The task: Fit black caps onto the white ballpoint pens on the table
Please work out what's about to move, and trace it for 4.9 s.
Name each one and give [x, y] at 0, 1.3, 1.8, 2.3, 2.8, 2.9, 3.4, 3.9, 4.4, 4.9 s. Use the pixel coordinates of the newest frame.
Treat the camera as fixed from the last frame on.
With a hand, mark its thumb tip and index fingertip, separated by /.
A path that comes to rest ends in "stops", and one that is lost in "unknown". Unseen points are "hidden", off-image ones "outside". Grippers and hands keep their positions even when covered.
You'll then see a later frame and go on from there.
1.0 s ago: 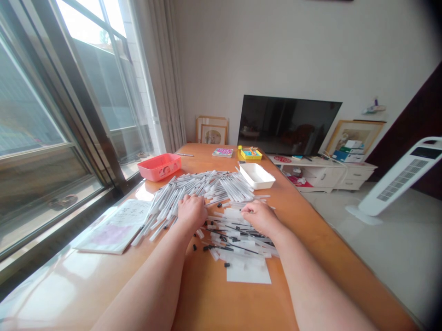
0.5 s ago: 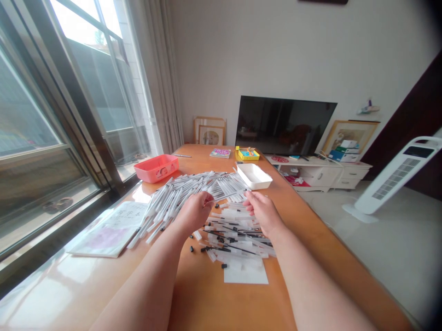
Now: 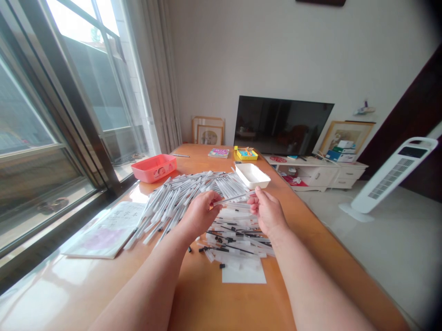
white ballpoint pen: [235, 198] [243, 198] [257, 193] [242, 198] [236, 198] [236, 198] [233, 198] [229, 199] stops
left hand: [220, 206]/[220, 204] [234, 207]/[232, 203] [220, 198]/[219, 206] [232, 205]/[229, 197] [228, 202]/[223, 205] [228, 202]/[223, 205] [222, 196]/[220, 205] [218, 191]/[222, 193] stops
right hand: [256, 186]/[252, 195] [249, 188]/[247, 196] [263, 184]/[261, 191] [244, 193]/[239, 198] [255, 185]/[253, 200] [252, 188]/[252, 202] [248, 192]/[250, 203] [237, 199]/[238, 205] [233, 202]/[236, 207] [237, 198]/[236, 210]

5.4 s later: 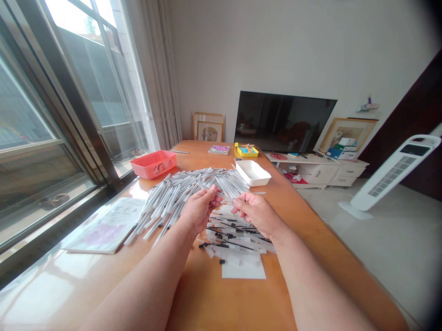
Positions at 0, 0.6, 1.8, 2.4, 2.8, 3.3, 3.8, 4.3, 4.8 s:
left hand: [217, 186]/[218, 193] [214, 185]/[213, 193] [221, 213]/[223, 216] [210, 216]/[213, 218] [212, 209]/[214, 210] [210, 204]/[212, 206] [209, 202]/[211, 205] [211, 201]/[211, 206] [216, 187]/[223, 189]
right hand: [234, 200]/[237, 207] [236, 205]/[234, 202] [242, 210]/[239, 211] [233, 213]/[228, 215] [265, 190]/[262, 185] [281, 184]/[280, 180] [251, 196]/[250, 196] [244, 197]/[245, 195] [230, 201]/[233, 203]

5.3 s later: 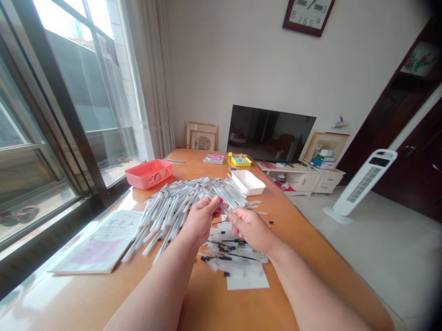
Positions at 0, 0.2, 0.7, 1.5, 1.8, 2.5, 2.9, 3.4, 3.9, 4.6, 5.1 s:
white ballpoint pen: [225, 209] [223, 208] [210, 199] [215, 204] hidden hidden hidden hidden hidden hidden hidden
white ballpoint pen: hidden hidden hidden hidden [240, 208] [239, 210] [244, 199] [230, 201] [232, 203] stops
left hand: [222, 197]/[223, 204] [217, 193]/[216, 201] [212, 191]/[210, 201] [221, 198]/[217, 210] [229, 209]/[222, 218] [232, 218]/[231, 220] [231, 209]/[230, 202] [229, 199]/[232, 202] [224, 198]/[228, 203] [223, 198]/[227, 203] [221, 197]/[223, 203]
right hand: [230, 215]/[232, 228] [231, 217]/[235, 227] [258, 208]/[254, 207] [267, 206]/[267, 207] [253, 203]/[252, 206] [246, 206]/[250, 219] [249, 203]/[251, 213] [246, 201]/[246, 213] [240, 205]/[241, 216] [239, 208]/[240, 213] [241, 211]/[244, 212]

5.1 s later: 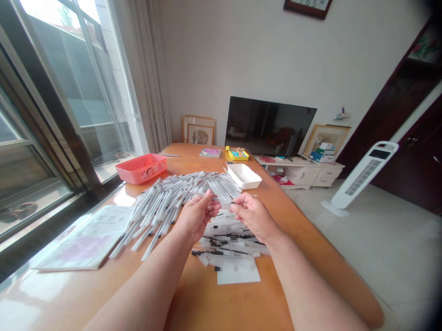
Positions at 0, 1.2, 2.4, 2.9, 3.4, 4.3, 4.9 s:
white ballpoint pen: [222, 200] [203, 191] hidden hidden hidden hidden hidden
left hand: [212, 191]/[215, 197] [200, 182]/[202, 185] [212, 213]/[213, 215] [213, 213]/[211, 218] [212, 211]/[211, 214] stops
right hand: [231, 205]/[236, 207] [236, 209]/[232, 206] [249, 199]/[246, 198] [245, 196]/[243, 198] [240, 196]/[240, 198] [225, 195]/[229, 194] [228, 186]/[229, 189]

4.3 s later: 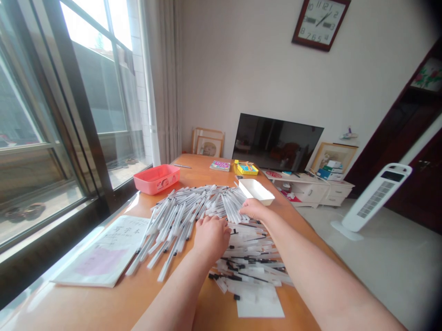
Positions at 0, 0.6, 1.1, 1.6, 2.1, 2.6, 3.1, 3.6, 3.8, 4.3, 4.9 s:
white ballpoint pen: hidden hidden hidden hidden hidden [245, 216] [243, 222] [242, 222] [239, 222] [242, 220] [235, 221]
left hand: [229, 227]/[227, 231] [227, 228]/[225, 233] [226, 228]/[223, 233] [224, 228]/[221, 230] [214, 224]/[210, 223] [221, 218]/[220, 213] [236, 212]/[238, 214] [236, 210]/[233, 216] [234, 209]/[230, 216] [237, 210]/[237, 211] [222, 202]/[217, 213]
right hand: [239, 211]/[242, 210] [243, 202]/[243, 205] [242, 212]/[245, 212] [231, 213]/[234, 216] [222, 215]/[225, 217] [246, 218]/[250, 223] [254, 221]/[247, 236] [249, 229]/[254, 244] [247, 231]/[252, 241] [252, 225]/[251, 239] [246, 232]/[250, 241]

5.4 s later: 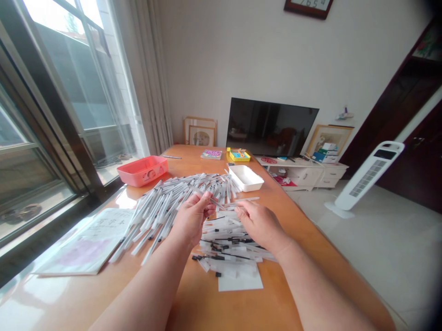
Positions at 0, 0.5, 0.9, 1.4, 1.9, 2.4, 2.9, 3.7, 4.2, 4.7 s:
white ballpoint pen: [224, 205] [222, 199] [227, 198] [231, 200] [232, 200] [232, 202] [233, 203] [237, 202] [235, 202] [253, 199]
left hand: [212, 192]/[212, 198] [208, 190]/[211, 187] [211, 193]/[210, 196] [215, 197]/[212, 209] [217, 197]/[216, 214] [218, 199]/[215, 218] [219, 199]/[217, 219] [221, 201]/[220, 212] [218, 198]/[213, 220] [212, 203]/[208, 217]
right hand: [238, 210]/[238, 213] [235, 206]/[233, 219] [245, 198]/[242, 210] [247, 197]/[248, 205] [248, 200]/[250, 205] [249, 200]/[249, 200] [250, 200]/[252, 200] [253, 199]/[255, 199] [255, 199]/[258, 199] [268, 193]/[272, 196]

